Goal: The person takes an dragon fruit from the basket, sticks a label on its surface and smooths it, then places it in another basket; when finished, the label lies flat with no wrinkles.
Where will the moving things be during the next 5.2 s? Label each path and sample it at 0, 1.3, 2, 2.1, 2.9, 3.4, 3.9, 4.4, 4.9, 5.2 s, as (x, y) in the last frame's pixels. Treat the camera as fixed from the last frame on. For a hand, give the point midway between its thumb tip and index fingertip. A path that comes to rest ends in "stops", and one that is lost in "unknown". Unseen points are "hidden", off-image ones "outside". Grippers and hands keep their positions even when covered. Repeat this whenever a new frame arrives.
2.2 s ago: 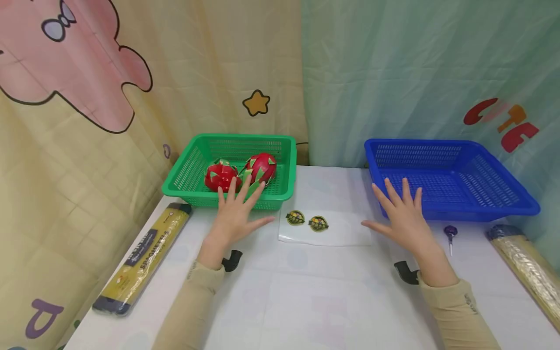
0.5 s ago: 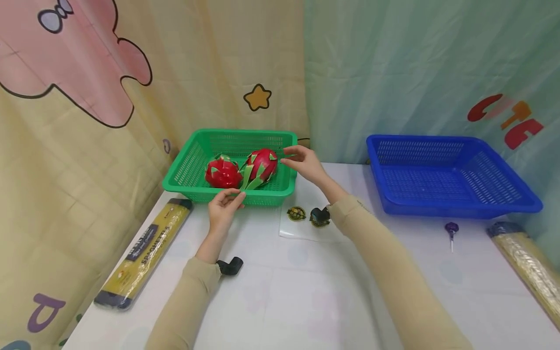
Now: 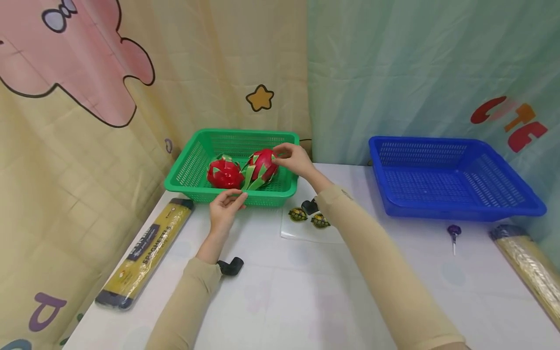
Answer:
pinkish-red dragon fruit: (262, 166) (261, 167) (260, 168) (260, 168) (264, 166) (268, 162) (271, 155) (306, 190) (325, 251) (325, 265)
left hand: (241, 194) (241, 195) (241, 195) (241, 195) (241, 195) (242, 196) (242, 195) (249, 193) (293, 231) (314, 257)
right hand: (271, 155) (262, 163) (263, 165) (262, 166) (266, 171) (270, 166) (273, 150) (306, 176) (321, 241) (318, 258)

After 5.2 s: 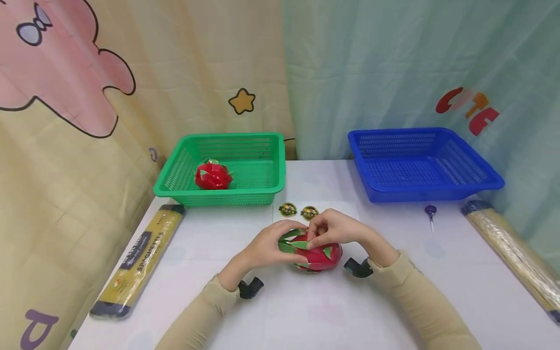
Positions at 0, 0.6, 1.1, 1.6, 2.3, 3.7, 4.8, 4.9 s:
pinkish-red dragon fruit: (316, 252) (309, 249) (308, 250) (311, 248) (310, 244) (305, 241) stops
gold and black label sticker: (310, 213) (310, 213) (310, 213) (310, 213) (310, 213) (310, 213) (315, 203) (319, 202)
left hand: (305, 246) (304, 246) (306, 249) (310, 255) (306, 245) (284, 222) stops
right hand: (309, 247) (321, 243) (322, 244) (320, 243) (320, 241) (322, 205) stops

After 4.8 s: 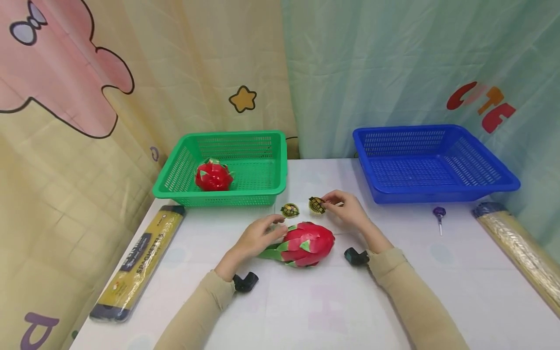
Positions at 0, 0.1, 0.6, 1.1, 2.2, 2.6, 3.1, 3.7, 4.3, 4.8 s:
pinkish-red dragon fruit: (307, 244) (307, 244) (307, 243) (301, 232) (299, 227) (299, 226) (294, 231) (294, 240) stops
gold and black label sticker: (318, 205) (321, 205) (326, 218) (317, 227) (313, 224) (312, 226) (304, 235) (303, 239) (299, 238) (299, 237)
left hand: (285, 225) (288, 225) (302, 240) (297, 233) (295, 229) (296, 230) (292, 222) (292, 229) (291, 221) (291, 219)
right hand: (322, 204) (324, 203) (328, 216) (318, 221) (303, 217) (300, 222) (291, 232) (293, 233) (292, 223) (298, 218)

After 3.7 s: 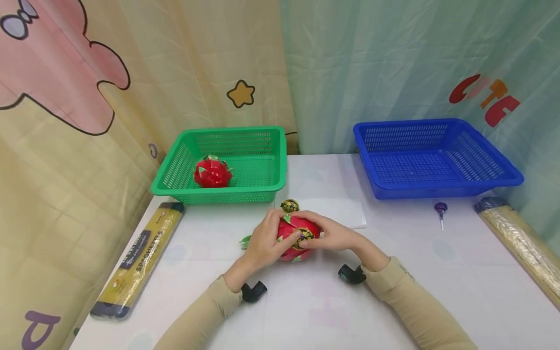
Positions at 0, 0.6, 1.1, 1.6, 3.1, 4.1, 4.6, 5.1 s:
gold and black label sticker: (304, 237) (299, 236) (300, 234) (301, 232) stops
left hand: (292, 227) (290, 219) (291, 217) (290, 213) (298, 224) (290, 215) (295, 223) (296, 225)
right hand: (293, 231) (292, 220) (298, 216) (294, 225) (297, 222) (295, 220) stops

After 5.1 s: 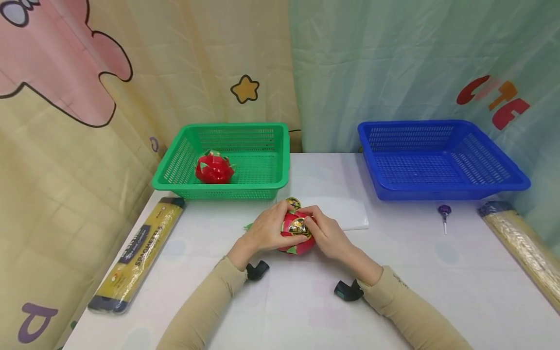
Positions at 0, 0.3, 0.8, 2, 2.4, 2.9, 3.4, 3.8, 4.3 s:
pinkish-red dragon fruit: (296, 232) (296, 233) (297, 232) (423, 168) (414, 155) (399, 166) (397, 169) stops
gold and black label sticker: (300, 227) (301, 229) (303, 228) (452, 173) (419, 158) (399, 168) (389, 178) stops
left hand: (298, 225) (294, 217) (295, 218) (358, 193) (386, 188) (385, 184) (382, 185) (329, 178) (232, 144)
right hand: (299, 217) (298, 223) (295, 228) (446, 164) (424, 151) (402, 161) (409, 163) (396, 154) (320, 180)

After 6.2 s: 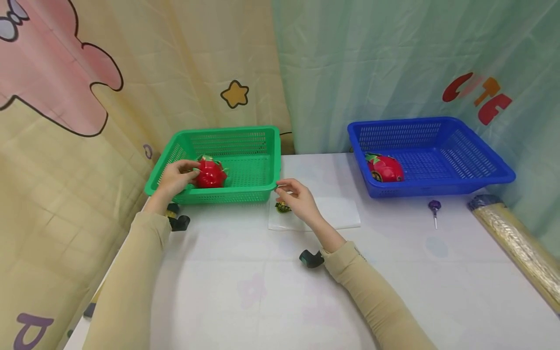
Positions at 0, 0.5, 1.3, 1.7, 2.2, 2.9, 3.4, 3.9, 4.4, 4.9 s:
glossy red dragon fruit: (209, 173) (215, 169) (295, 184) (316, 197) (314, 230) (309, 242) stops
left hand: (195, 168) (202, 150) (282, 154) (304, 197) (304, 235) (302, 248) (297, 248) (278, 228) (270, 221) (274, 225)
right hand: (275, 187) (275, 187) (298, 179) (331, 192) (329, 222) (324, 238) (322, 237) (326, 234) (316, 195) (290, 197)

